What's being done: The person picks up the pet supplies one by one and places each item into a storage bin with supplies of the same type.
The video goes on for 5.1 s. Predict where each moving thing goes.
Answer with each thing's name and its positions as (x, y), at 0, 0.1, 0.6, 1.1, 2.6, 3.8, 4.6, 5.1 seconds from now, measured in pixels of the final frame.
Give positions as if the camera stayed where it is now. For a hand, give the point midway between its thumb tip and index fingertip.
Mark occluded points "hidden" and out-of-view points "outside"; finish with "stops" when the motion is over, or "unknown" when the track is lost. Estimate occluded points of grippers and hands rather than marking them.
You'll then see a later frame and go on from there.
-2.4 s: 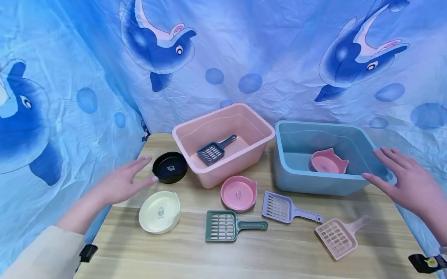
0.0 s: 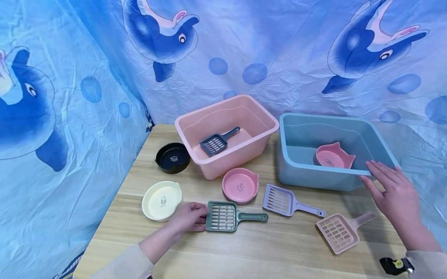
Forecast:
green litter scoop: (231, 217) (231, 217) (232, 217) (232, 221) (229, 124) (226, 144) stops
left hand: (202, 210) (203, 211) (209, 216) (208, 219) (210, 121) (193, 111) (178, 141) (184, 148)

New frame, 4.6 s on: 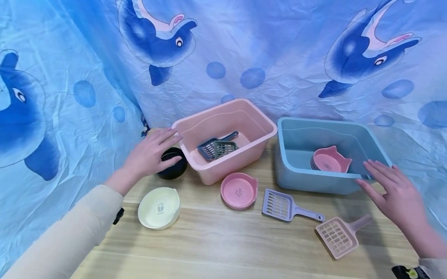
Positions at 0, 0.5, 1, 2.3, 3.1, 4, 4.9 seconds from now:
left hand: (176, 147) (182, 153) (184, 155) (190, 159) stops
right hand: (360, 176) (360, 182) (336, 196) (306, 202) (307, 206) (296, 211) (298, 214)

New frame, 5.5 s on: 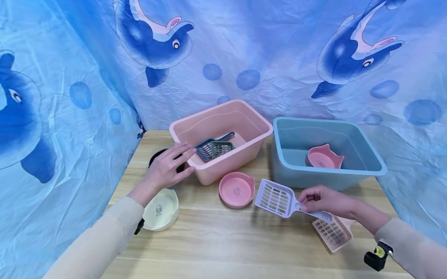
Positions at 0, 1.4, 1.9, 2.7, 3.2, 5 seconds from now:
lavender litter scoop: (287, 202) (224, 129) (220, 154) stops
right hand: (298, 209) (230, 127) (226, 120) (302, 140) (348, 170) (374, 212)

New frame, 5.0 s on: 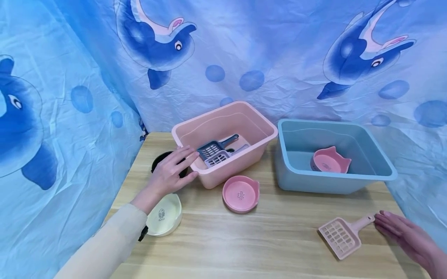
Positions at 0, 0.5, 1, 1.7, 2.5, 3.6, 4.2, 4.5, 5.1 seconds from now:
peach litter scoop: (345, 235) (345, 235) (345, 235) (347, 227) (349, 216) (224, 129) (214, 135) (224, 146) (224, 146)
right hand: (384, 217) (378, 220) (373, 218) unknown

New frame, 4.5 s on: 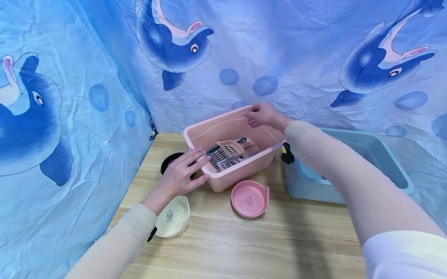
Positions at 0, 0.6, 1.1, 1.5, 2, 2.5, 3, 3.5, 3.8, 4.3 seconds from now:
left hand: (205, 168) (206, 167) (206, 167) (206, 164) (179, 141) (156, 137) (146, 148) (144, 162) (149, 168) (159, 169)
right hand: (242, 115) (280, 120) (334, 142) (367, 162) (386, 179) (391, 189) (385, 188) stops

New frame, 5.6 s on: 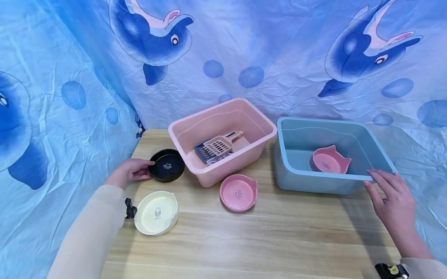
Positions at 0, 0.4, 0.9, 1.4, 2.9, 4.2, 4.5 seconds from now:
black pet bowl: (166, 166) (166, 166) (165, 166) (155, 162) (243, 111) (306, 148) (308, 155)
left hand: (147, 165) (147, 165) (145, 167) (132, 160) (224, 94) (295, 130) (299, 137)

